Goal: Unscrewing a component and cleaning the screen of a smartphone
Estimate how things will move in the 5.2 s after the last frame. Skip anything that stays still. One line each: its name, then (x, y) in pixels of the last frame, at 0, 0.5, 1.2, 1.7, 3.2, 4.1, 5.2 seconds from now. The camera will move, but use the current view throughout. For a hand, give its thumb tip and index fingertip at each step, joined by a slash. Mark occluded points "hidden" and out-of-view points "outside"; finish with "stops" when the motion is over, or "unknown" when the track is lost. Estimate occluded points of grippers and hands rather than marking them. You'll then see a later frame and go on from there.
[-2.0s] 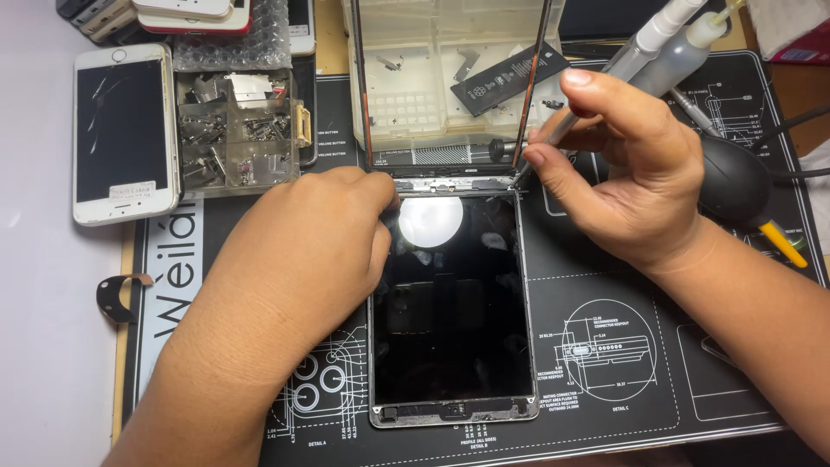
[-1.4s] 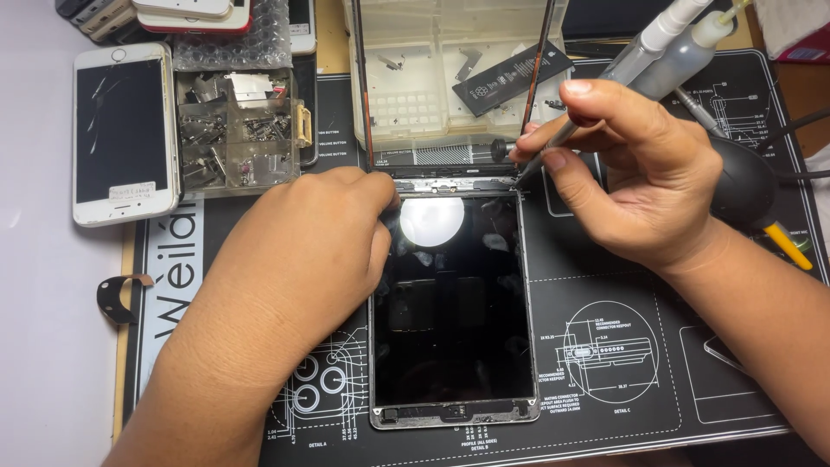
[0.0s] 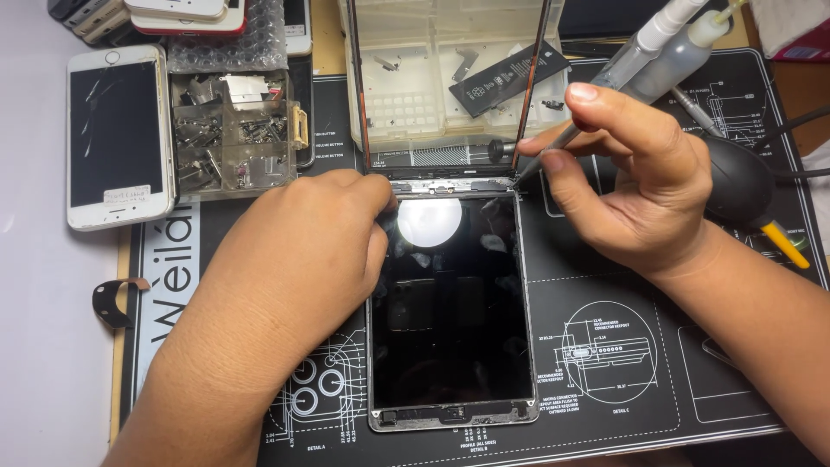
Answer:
silver screwdriver with red cap: (558, 143) (563, 140) (568, 138) (565, 134) (600, 149) (609, 111) (608, 125)
left hand: (357, 230)/(353, 238) (352, 231)/(349, 241) (352, 232)/(342, 242) (357, 232)/(349, 236) (351, 226)/(347, 232) (347, 225)/(333, 238) (342, 222)/(331, 235)
right hand: (549, 149)/(588, 97) (548, 152)/(605, 89) (568, 152)/(600, 91) (536, 157)/(595, 87) (577, 162)/(658, 116) (588, 111)/(654, 48) (566, 127)/(655, 49)

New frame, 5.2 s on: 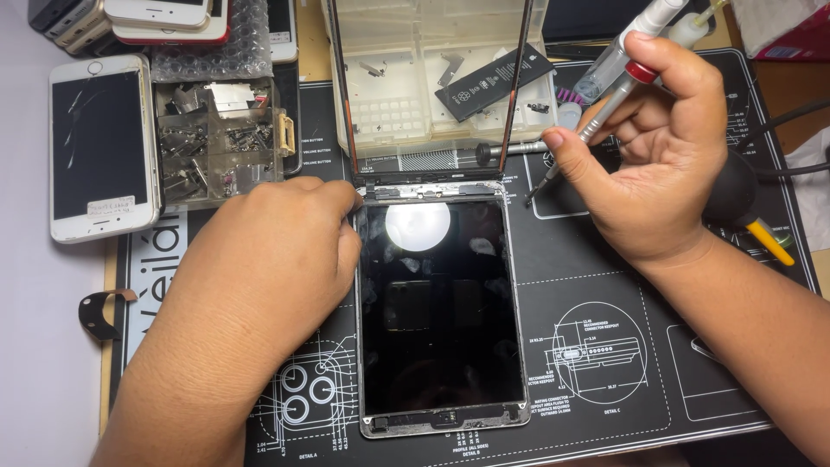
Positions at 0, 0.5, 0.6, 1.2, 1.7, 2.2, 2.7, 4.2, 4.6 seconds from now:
silver screwdriver with red cap: (591, 128) (576, 124) (581, 121) (598, 146) (567, 163) (570, 157) (573, 154) (399, 415) (386, 414)
left hand: (330, 228)/(319, 242) (331, 227)/(324, 236) (331, 228)/(323, 237) (329, 229)/(321, 238) (329, 229)/(319, 238) (328, 230)/(315, 241) (327, 229)/(315, 240) (330, 254)/(327, 271) (331, 255)/(328, 273)
right hand: (551, 130)/(634, 53) (545, 129)/(620, 52) (551, 126)/(625, 46) (589, 135)/(623, 57) (557, 159)/(573, 82) (561, 148)/(579, 73) (564, 146)/(586, 70) (375, 455)/(359, 437) (360, 457)/(344, 438)

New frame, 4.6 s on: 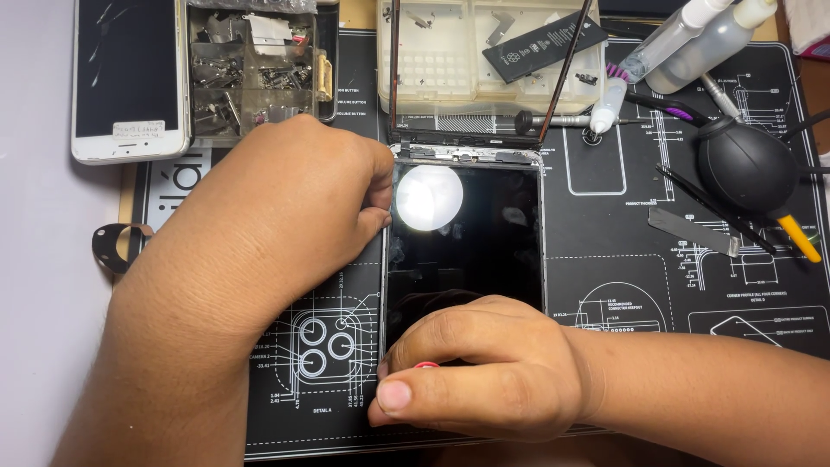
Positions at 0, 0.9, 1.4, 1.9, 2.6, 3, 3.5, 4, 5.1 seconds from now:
silver screwdriver with red cap: (425, 367) (410, 433) (401, 421) (402, 433) (400, 430) (406, 424) (402, 421) (409, 428) (684, 193)
left hand: (364, 210)/(360, 227) (371, 217)/(367, 220) (370, 217)/(359, 228) (369, 212)/(363, 225) (376, 215)/(379, 209) (388, 218)/(384, 178) (386, 219)/(391, 165) (386, 220)/(391, 183) (380, 217)/(388, 164)
right hand: (394, 409)/(386, 385) (395, 437)/(377, 409) (371, 440)/(370, 423) (392, 435)/(361, 408) (393, 437)/(385, 398) (396, 430)/(388, 389) (391, 428)/(386, 387) (401, 433)/(376, 397) (644, 153)/(671, 176)

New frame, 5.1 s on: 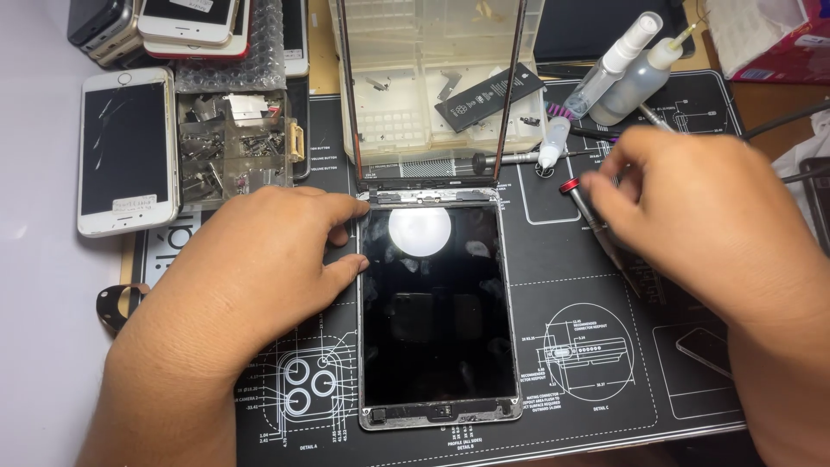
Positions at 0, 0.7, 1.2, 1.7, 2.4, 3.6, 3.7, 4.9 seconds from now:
small spray bottle with white nozzle: (608, 70) (602, 84) (518, 250) (508, 267) (543, 226) hidden hidden (499, 235)
clear plastic spray bottle cap: (642, 30) (623, 70) (498, 246) (466, 228) (418, 201) (366, 194) (361, 201) (410, 186)
left hand: (354, 261)/(361, 211) (350, 253)/(360, 214) (481, 259)/(480, 169) (479, 259)/(499, 243) (443, 217)/(426, 185) (387, 210)/(372, 192) (381, 204)/(367, 210) (427, 210)/(418, 178)
right hand: (593, 183)/(621, 201) (598, 88)/(625, 72) (511, 272)/(479, 214) (483, 279)/(473, 283) (537, 241)/(515, 221) (524, 255)/(465, 213) (515, 259)/(465, 220) (504, 251)/(469, 194)

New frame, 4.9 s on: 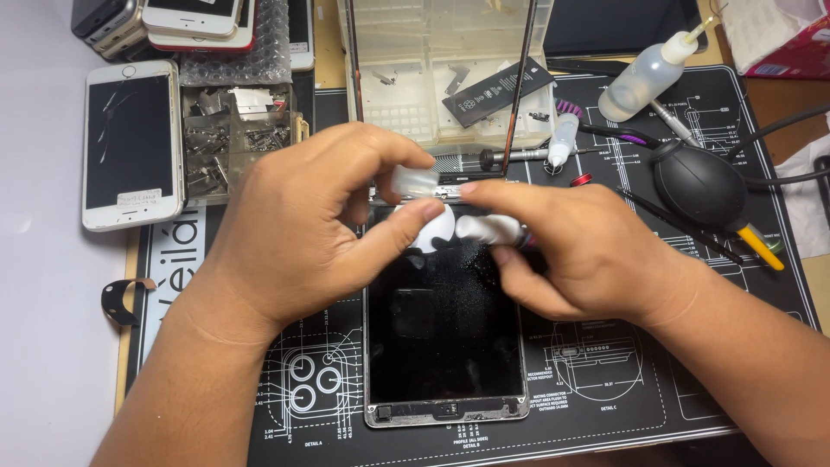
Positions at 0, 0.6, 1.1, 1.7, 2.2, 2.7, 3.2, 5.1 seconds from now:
small spray bottle with white nozzle: (503, 232) (521, 216) (521, 240) (538, 220) (623, 74) (587, 73) (589, 57) (595, 53)
clear plastic spray bottle cap: (414, 182) (450, 202) (463, 232) (495, 192) (656, 41) (608, 53) hidden (626, 11)
left hand: (432, 206)/(422, 173) (448, 224)/(451, 193) (461, 245)/(472, 224) (477, 225)/(479, 143) (439, 219)/(448, 200) (436, 220)/(445, 203) (436, 216)/(446, 202) (357, 241)/(334, 260)
right hand: (508, 248)/(474, 191) (509, 229)/(531, 178) (486, 258)/(515, 165) (537, 241)/(525, 147) (615, 87)/(680, 0) (592, 85)/(609, 33) (612, 75)/outside unknown

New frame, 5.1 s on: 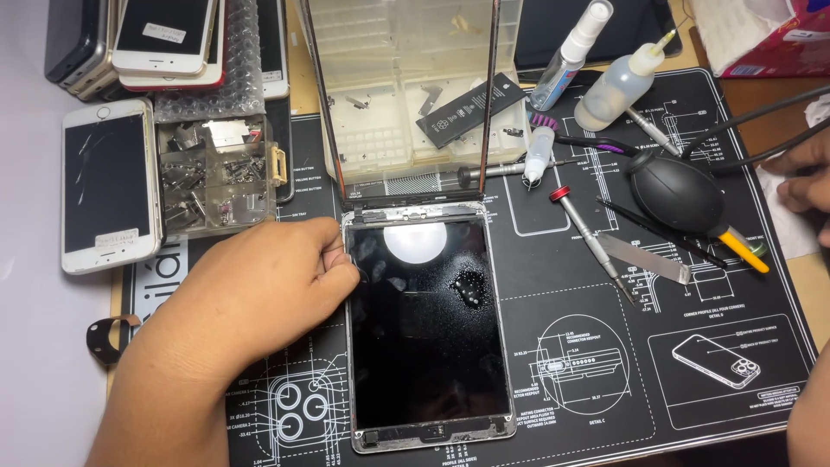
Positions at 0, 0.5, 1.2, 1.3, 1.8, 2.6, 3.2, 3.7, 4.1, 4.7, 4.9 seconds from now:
white cleaning cloth: hidden (794, 212) (785, 173) (794, 159) outside outside (547, 350) (527, 347) (473, 286) (400, 358) (410, 319)
left hand: (336, 265)/(314, 285) (334, 264)/(315, 288) (338, 265)/(311, 289) (339, 266)/(311, 291) (337, 269)/(313, 284) (348, 264)/(321, 282) (338, 259)/(323, 281) (335, 264)/(319, 287) (345, 261)/(321, 285) (350, 311)/(335, 296) (350, 312)/(335, 295)

